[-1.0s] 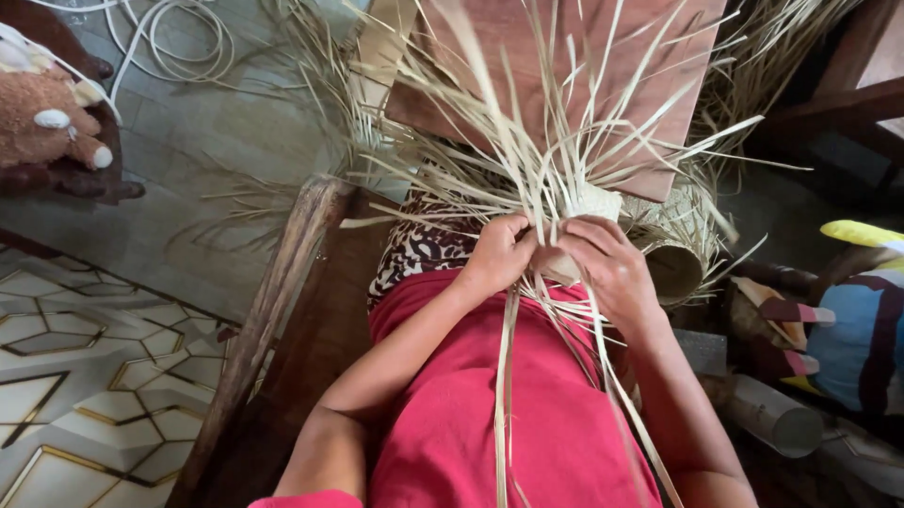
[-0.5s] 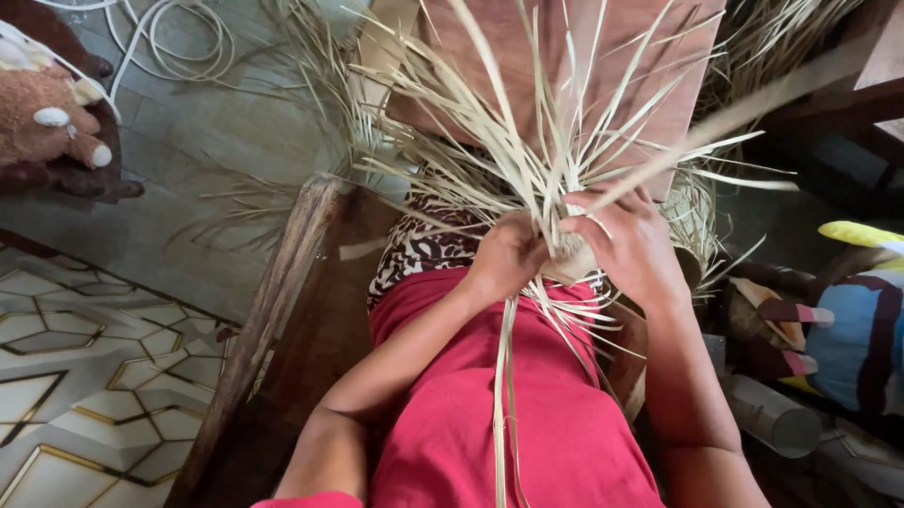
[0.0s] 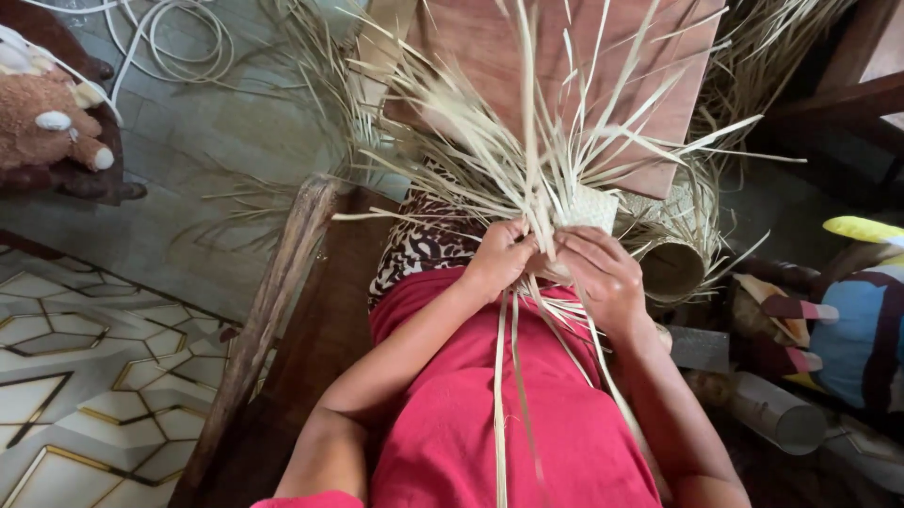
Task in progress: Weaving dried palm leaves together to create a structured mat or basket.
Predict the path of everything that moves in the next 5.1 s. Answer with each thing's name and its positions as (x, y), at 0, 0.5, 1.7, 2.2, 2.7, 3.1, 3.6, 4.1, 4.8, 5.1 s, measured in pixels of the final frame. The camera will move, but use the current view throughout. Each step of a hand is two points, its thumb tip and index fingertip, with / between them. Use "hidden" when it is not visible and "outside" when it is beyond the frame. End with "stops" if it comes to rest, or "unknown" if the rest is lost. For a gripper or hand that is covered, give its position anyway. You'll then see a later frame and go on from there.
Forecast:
left hand: (542, 236)/(546, 242) (549, 254)/(546, 263) (556, 248)/(543, 259) (554, 243)/(549, 245) (556, 233)/(551, 240) (555, 225)/(552, 212) (532, 215)/(525, 226) (527, 245)/(519, 251) (537, 250)/(544, 248) (537, 250)/(544, 247)
right hand: (554, 252)/(553, 251) (559, 247)/(563, 244) (578, 224)/(566, 216) (577, 245)/(555, 243) (591, 234)/(579, 221) (561, 227)/(561, 219) (571, 229)/(549, 216) (565, 222)/(555, 212) (565, 230)/(555, 211) (536, 236)/(561, 234)

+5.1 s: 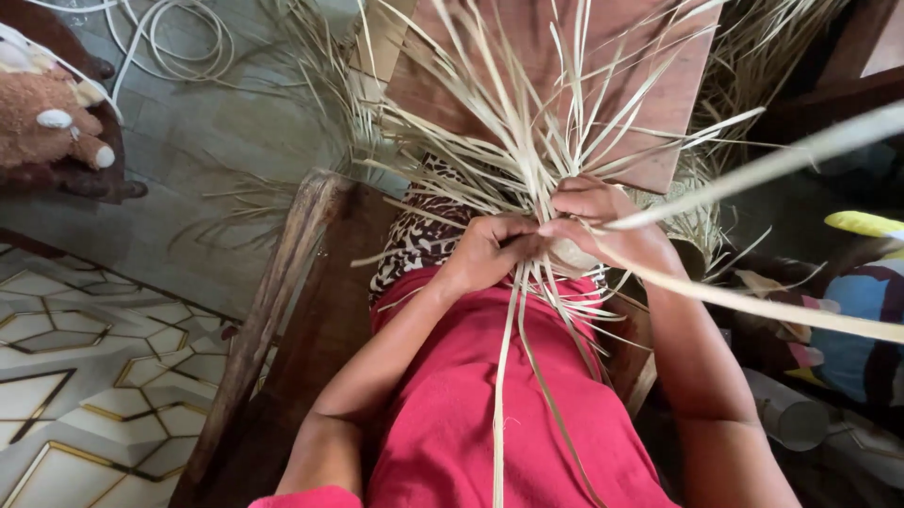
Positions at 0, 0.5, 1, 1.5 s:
right hand: (538, 230)/(562, 229) (541, 229)/(572, 235) (562, 238)/(567, 248) (565, 224)/(559, 212)

